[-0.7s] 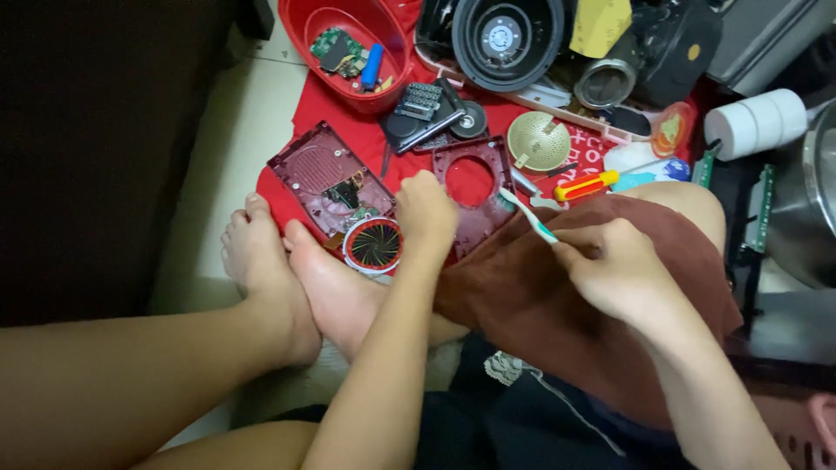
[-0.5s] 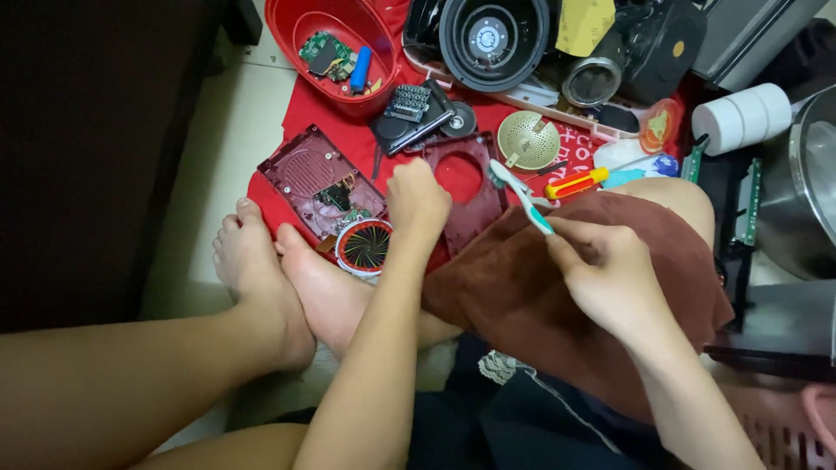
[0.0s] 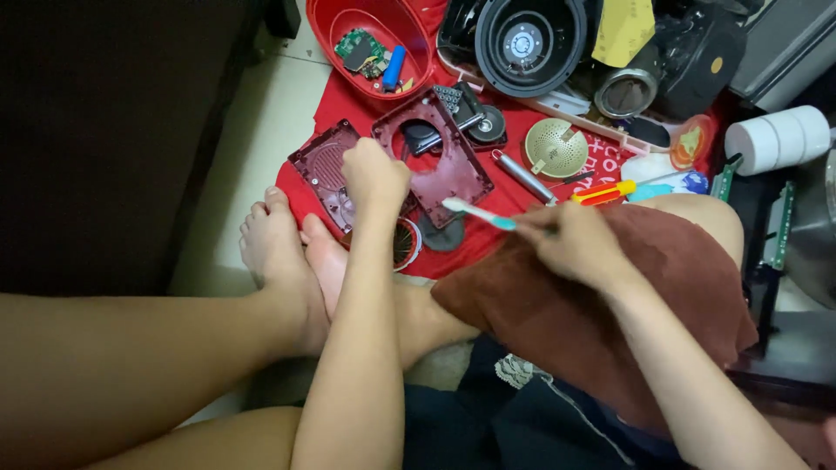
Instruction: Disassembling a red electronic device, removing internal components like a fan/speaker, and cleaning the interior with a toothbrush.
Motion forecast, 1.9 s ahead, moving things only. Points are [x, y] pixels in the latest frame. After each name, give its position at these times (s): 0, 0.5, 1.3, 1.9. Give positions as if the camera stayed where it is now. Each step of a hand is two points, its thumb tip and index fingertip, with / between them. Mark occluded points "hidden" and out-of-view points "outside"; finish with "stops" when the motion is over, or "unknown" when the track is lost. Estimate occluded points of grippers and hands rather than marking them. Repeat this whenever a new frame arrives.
maroon plastic casing half with round hole: [432, 157] [472, 189] [476, 200] [477, 204]
white and teal toothbrush: [498, 222] [487, 232] [511, 230] [535, 231]
left hand: [384, 167]/[380, 162] [423, 170]/[424, 159] [432, 186]/[433, 178] [431, 183]/[434, 180]
right hand: [528, 234]/[518, 227] [515, 236]/[508, 230] [522, 233]/[546, 231] [541, 234]/[566, 221]

